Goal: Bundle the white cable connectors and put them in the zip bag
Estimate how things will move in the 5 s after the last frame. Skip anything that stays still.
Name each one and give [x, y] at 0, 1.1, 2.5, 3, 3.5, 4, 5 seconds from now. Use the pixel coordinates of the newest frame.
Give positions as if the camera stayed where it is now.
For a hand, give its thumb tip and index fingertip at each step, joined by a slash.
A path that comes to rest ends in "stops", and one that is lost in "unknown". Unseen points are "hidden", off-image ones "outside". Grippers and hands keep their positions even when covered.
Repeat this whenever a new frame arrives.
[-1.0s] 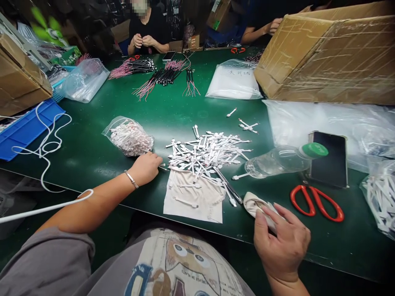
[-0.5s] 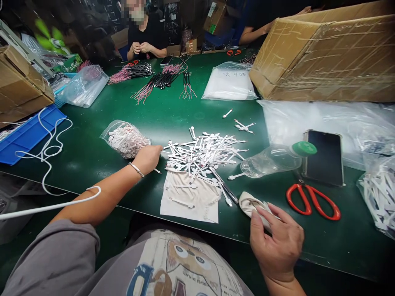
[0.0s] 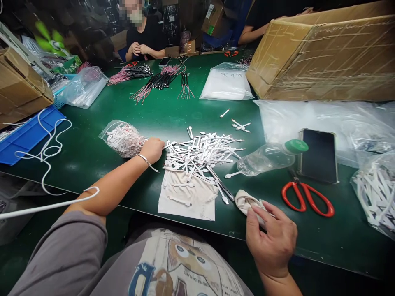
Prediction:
bundle of white cable connectors: hidden hidden [159, 150] [159, 167] [183, 164] [185, 167] [185, 168]
left hand: [163, 147]/[162, 151] [168, 151]/[169, 151] [154, 158]/[154, 160] [152, 168]/[154, 171] [187, 161]/[185, 158] [186, 160]/[189, 165] [186, 160]/[187, 160]
right hand: [249, 212]/[255, 207] [248, 212]/[252, 208] [246, 211]/[250, 207] [250, 212]/[252, 209] [183, 169]/[180, 166] [185, 164]/[183, 170] [183, 166]/[184, 172]

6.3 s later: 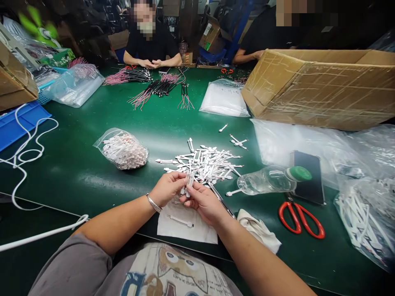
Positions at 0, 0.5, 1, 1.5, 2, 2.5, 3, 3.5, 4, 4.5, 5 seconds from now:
bundle of white cable connectors: [187, 186] [183, 191] [179, 179] [180, 180] [181, 181] [181, 182] [192, 192] [192, 183] stops
left hand: [191, 180]/[191, 181] [193, 181]/[194, 181] [182, 169]/[183, 167] [181, 170]/[184, 167] [181, 170]/[184, 167] [181, 170]/[184, 168] [198, 204]/[203, 177] [196, 196]/[189, 161] [190, 180]/[186, 166] stops
right hand: [187, 185]/[182, 186] [182, 191]/[180, 196] [185, 187]/[184, 193] [192, 179]/[187, 187] [190, 181]/[189, 190] [181, 192]/[182, 195] [195, 184]/[182, 192] [188, 189]/[182, 193] stops

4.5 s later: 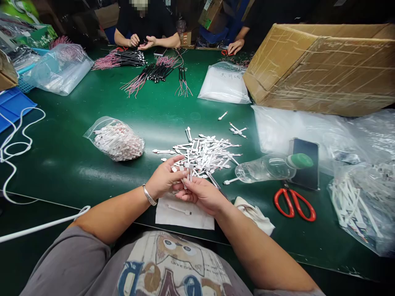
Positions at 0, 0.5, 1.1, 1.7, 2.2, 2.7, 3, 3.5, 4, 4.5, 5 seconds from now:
bundle of white cable connectors: [188, 173] [188, 172] [187, 176] [188, 173] [180, 182] [190, 170] [188, 173] [129, 150] [89, 127] hidden hidden
left hand: [189, 172]/[185, 157] [189, 171]/[186, 156] [189, 172]/[186, 158] [191, 173]/[189, 160] [187, 165]/[186, 169] [191, 172]/[199, 171] [191, 176]/[201, 173] [138, 160]/[140, 156] [96, 123]/[90, 122] [113, 132]/[111, 127] [170, 168]/[167, 151]
right hand: [183, 180]/[176, 183] [184, 179]/[178, 181] [185, 180]/[178, 182] [183, 181]/[179, 188] [179, 186]/[175, 192] [191, 176]/[187, 184] [189, 179]/[184, 187] [183, 183]/[176, 184] [182, 183]/[176, 184] [183, 183]/[176, 185] [183, 181]/[186, 188]

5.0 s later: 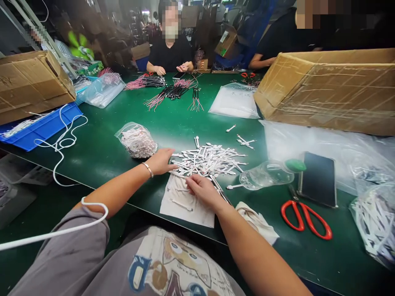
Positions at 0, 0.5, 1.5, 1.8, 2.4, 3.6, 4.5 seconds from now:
bundle of white cable connectors: hidden hidden [195, 172] [193, 173] [191, 172] [185, 170] [192, 172]
left hand: [177, 167]/[176, 153] [180, 166]/[183, 162] [198, 178]/[197, 182] [196, 178]/[198, 180] [195, 172]/[195, 174] [192, 165]/[194, 168] [190, 177]/[189, 181]
right hand: [187, 177]/[189, 186] [185, 181]/[188, 189] [201, 166]/[198, 164] [201, 169]/[200, 171] [198, 171]/[195, 167] [190, 176]/[187, 173] [198, 173]/[194, 175]

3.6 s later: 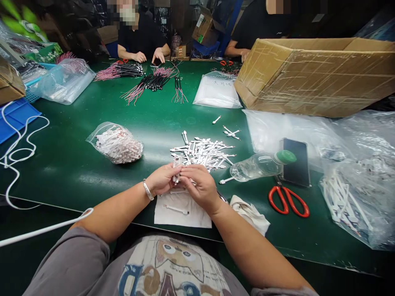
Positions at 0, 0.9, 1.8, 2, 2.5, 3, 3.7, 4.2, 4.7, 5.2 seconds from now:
bundle of white cable connectors: [177, 173] [185, 174] [167, 156] [167, 156] [167, 156] [167, 157] [171, 160] [167, 155] [187, 187] [182, 180]
left hand: [184, 167]/[186, 169] [183, 179]/[182, 183] [174, 154]/[176, 156] [175, 156]/[174, 156] [175, 155]/[175, 156] [174, 154]/[176, 156] [177, 158]/[181, 159] [174, 155]/[178, 155] [188, 185]/[201, 176] [189, 175]/[193, 169]
right hand: [183, 179]/[180, 176] [191, 175]/[187, 177] [193, 168]/[188, 169] [192, 169]/[187, 171] [190, 170]/[187, 172] [189, 169]/[186, 163] [186, 171]/[183, 159] [186, 172]/[183, 165] [180, 189]/[173, 182] [176, 185]/[175, 188]

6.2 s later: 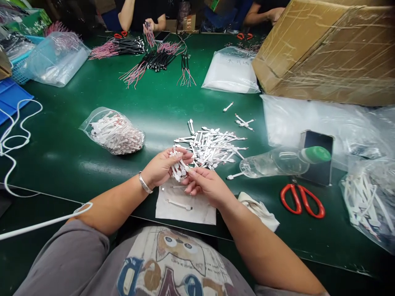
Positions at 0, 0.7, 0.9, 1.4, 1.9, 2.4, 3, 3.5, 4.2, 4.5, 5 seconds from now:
right hand: [188, 170]/[187, 177] [188, 170]/[191, 177] [187, 172]/[189, 178] [188, 170]/[188, 177] [183, 175]/[185, 181] [184, 171]/[186, 178] [181, 173]/[182, 175] [186, 169]/[187, 176] [185, 173]/[184, 181] [183, 174]/[184, 184] [174, 184]/[173, 192]

